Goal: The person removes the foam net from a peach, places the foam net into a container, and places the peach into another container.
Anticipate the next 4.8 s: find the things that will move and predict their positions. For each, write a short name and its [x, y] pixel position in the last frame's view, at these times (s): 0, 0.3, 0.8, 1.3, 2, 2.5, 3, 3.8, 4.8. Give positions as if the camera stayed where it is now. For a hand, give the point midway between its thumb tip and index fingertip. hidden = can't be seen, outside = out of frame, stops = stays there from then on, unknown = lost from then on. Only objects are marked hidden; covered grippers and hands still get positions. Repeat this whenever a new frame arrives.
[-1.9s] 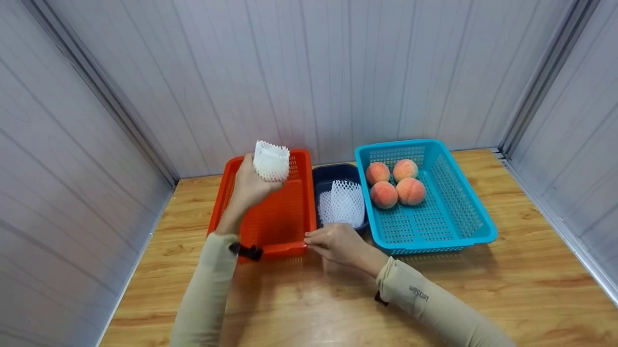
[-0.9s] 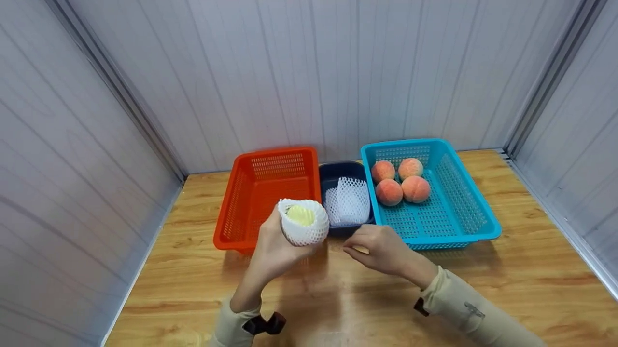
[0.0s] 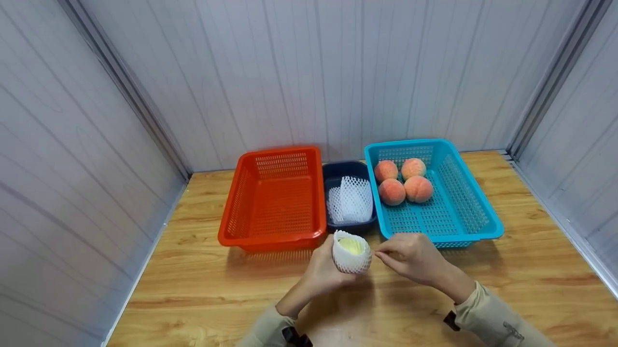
pink and yellow peach: [351, 253] [349, 251] [348, 251] [349, 254] [350, 256] [347, 255] [342, 254] [350, 258] [340, 259]
left hand: [351, 255] [349, 254] [346, 252] [340, 254] [347, 254] [344, 252] [339, 250] [346, 256] [340, 255]
right hand: [373, 253] [375, 256] [377, 262] [377, 265] [377, 266] stops

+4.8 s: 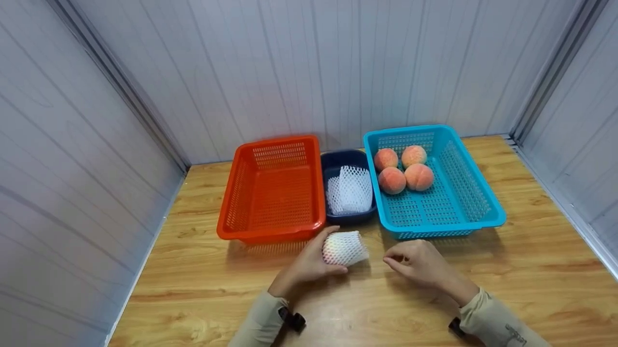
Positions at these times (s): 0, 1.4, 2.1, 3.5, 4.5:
pink and yellow peach: [340, 250] [331, 254] [335, 252] [351, 254] [361, 256]
white foam net: [345, 249] [337, 252] [342, 250] [358, 253] [365, 257]
left hand: [339, 246] [295, 258] [331, 248] [346, 254] [351, 254]
right hand: [381, 258] [382, 258] [378, 257] [361, 255] [357, 258]

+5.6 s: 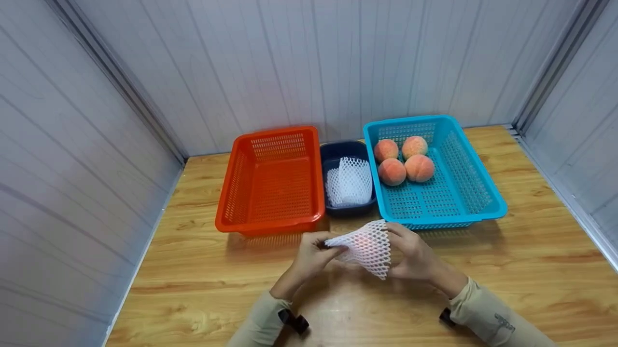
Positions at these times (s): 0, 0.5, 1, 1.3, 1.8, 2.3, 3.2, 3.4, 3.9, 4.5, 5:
pink and yellow peach: [371, 246] [387, 247] [398, 241] [403, 240] stops
white foam net: [364, 248] [360, 244] [351, 238] [353, 234] [344, 205] [346, 172] [350, 180] stops
left hand: [343, 243] [338, 239] [331, 227] [330, 229] [327, 211] [341, 182] [351, 189] [352, 189] [364, 187] stops
right hand: [372, 250] [384, 247] [393, 242] [399, 242] stops

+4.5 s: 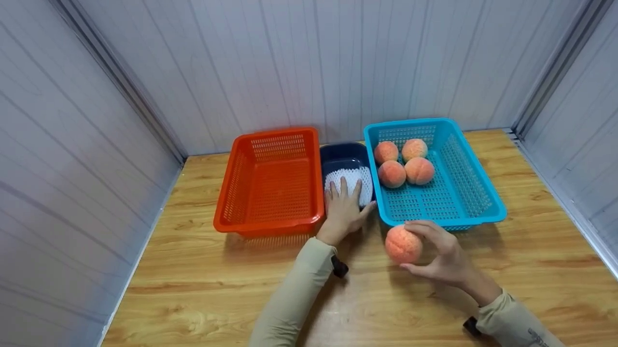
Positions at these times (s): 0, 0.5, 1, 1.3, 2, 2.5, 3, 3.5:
pink and yellow peach: [404, 245] [403, 245] [403, 244] [404, 242] [406, 225] [411, 203] [415, 144] [411, 117]
left hand: [365, 189] [366, 192] [364, 192] [363, 194] [387, 221] stops
right hand: [401, 245] [400, 245] [400, 245] [399, 243] [402, 225] [408, 201] [413, 139] [407, 110]

